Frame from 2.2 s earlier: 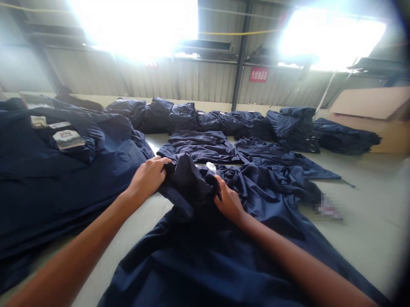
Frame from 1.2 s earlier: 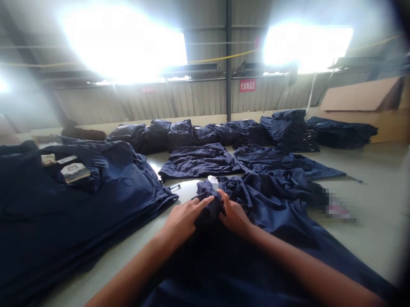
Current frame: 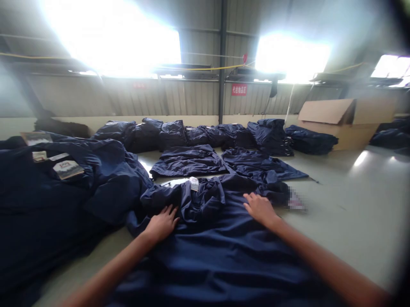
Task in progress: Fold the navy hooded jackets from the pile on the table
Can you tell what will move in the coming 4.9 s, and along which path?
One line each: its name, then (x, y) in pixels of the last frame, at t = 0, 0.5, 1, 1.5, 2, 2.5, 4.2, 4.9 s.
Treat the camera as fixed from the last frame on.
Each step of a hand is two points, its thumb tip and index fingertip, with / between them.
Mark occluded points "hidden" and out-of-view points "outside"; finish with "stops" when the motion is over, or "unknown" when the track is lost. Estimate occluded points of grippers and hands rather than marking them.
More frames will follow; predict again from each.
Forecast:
navy hooded jacket: (215, 243) (218, 239) (211, 237) (213, 232) (201, 224) (205, 234) (200, 234) (199, 233)
left hand: (176, 218)/(176, 210) (182, 198)/(186, 193) (164, 244)/(156, 245) (183, 210)/(189, 202) (159, 242)/(155, 237) (175, 222)/(181, 212) (177, 203)/(178, 192) outside/(175, 251)
right hand: (246, 205)/(243, 197) (245, 257)/(240, 238) (246, 202)/(245, 193) (249, 238)/(246, 224) (222, 190)/(221, 183) (245, 227)/(244, 215) (226, 189)/(225, 184) (251, 273)/(242, 237)

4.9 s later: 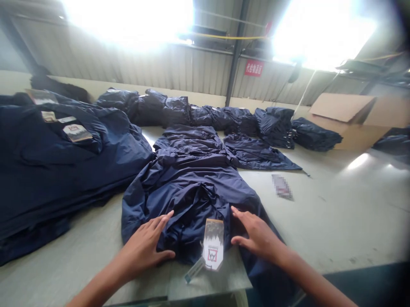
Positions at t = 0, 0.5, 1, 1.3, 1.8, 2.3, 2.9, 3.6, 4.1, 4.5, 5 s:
navy hooded jacket: (195, 200) (195, 202) (195, 185) (196, 164) (196, 174) (196, 179) (196, 178) (193, 171) (193, 177) (195, 157) (195, 165)
left hand: (170, 249)/(174, 211) (170, 247)/(183, 218) (170, 207)/(189, 194) (178, 130)/(186, 121) (177, 185)/(182, 174) (167, 202)/(173, 191) (195, 223)/(209, 209) (218, 155)/(219, 150) (175, 201)/(179, 193) (174, 147)/(177, 147) (186, 181)/(189, 173)
right hand: (233, 233)/(231, 208) (222, 250)/(216, 220) (231, 218)/(223, 205) (213, 138)/(214, 131) (222, 188)/(221, 177) (249, 217)/(250, 198) (243, 229)/(234, 221) (251, 138)/(255, 129) (225, 193)/(218, 191) (233, 148)/(228, 146) (209, 179)/(205, 172)

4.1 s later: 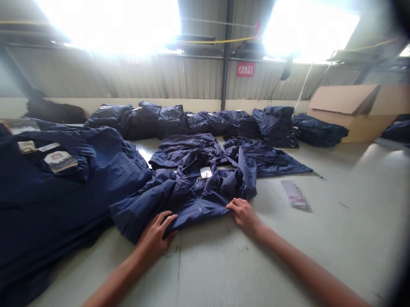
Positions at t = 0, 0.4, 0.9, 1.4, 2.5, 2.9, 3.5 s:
navy hooded jacket: (195, 196) (194, 174) (196, 181) (195, 181) (195, 184) (194, 186) (193, 187)
left hand: (176, 229)/(180, 217) (170, 166)/(173, 165) (188, 201)/(190, 190) (176, 173)/(185, 171) (178, 207)/(182, 194) stops
right hand: (233, 211)/(225, 209) (236, 160)/(230, 158) (213, 194)/(208, 187) (218, 168)/(214, 167) (223, 194)/(222, 193) (219, 200)/(222, 197) (222, 199)/(221, 197)

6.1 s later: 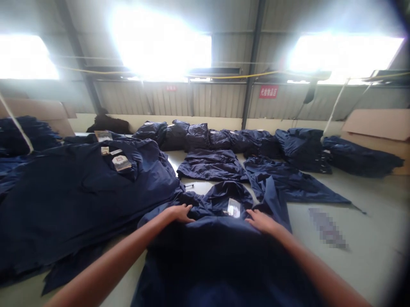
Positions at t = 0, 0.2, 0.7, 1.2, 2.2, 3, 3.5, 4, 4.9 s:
navy hooded jacket: (218, 247) (214, 233) (222, 231) (223, 221) (220, 242) (214, 222) (216, 225) (221, 232) (220, 234)
left hand: (195, 218)/(194, 204) (192, 203)/(187, 190) (207, 207)/(215, 203) (217, 216)/(217, 204) (215, 217)/(219, 207) (209, 196)/(213, 193) (209, 193)/(215, 192) (217, 200)/(219, 199) (217, 200)/(222, 196)
right hand: (247, 216)/(247, 210) (245, 202)/(248, 196) (232, 189)/(234, 189) (232, 160)/(236, 153) (231, 201)/(230, 195) (214, 191)/(218, 179) (230, 181)/(227, 183) (226, 191)/(221, 189) (224, 185)/(220, 191)

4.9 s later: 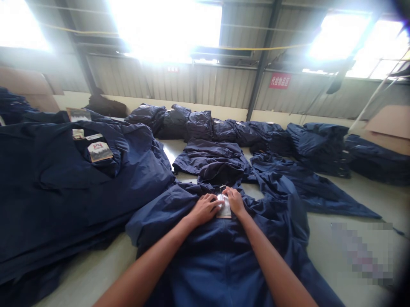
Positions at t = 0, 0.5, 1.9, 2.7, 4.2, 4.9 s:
navy hooded jacket: (221, 252) (220, 248) (220, 243) (221, 244) (218, 240) (217, 241)
left hand: (219, 208)/(225, 202) (218, 204)/(221, 199) (215, 197)/(222, 194) (214, 198)/(221, 195) (215, 196)/(224, 190) (215, 197)/(222, 190)

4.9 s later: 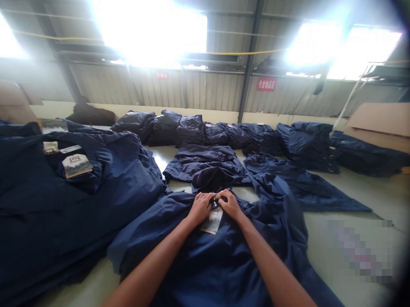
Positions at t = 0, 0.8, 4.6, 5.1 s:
navy hooded jacket: (215, 254) (215, 256) (233, 242) outside
left hand: (210, 204)/(217, 197) (211, 202)/(214, 201) (305, 233)/(294, 215) (282, 204)/(281, 208)
right hand: (220, 200)/(216, 199) (225, 192)/(222, 193) unknown

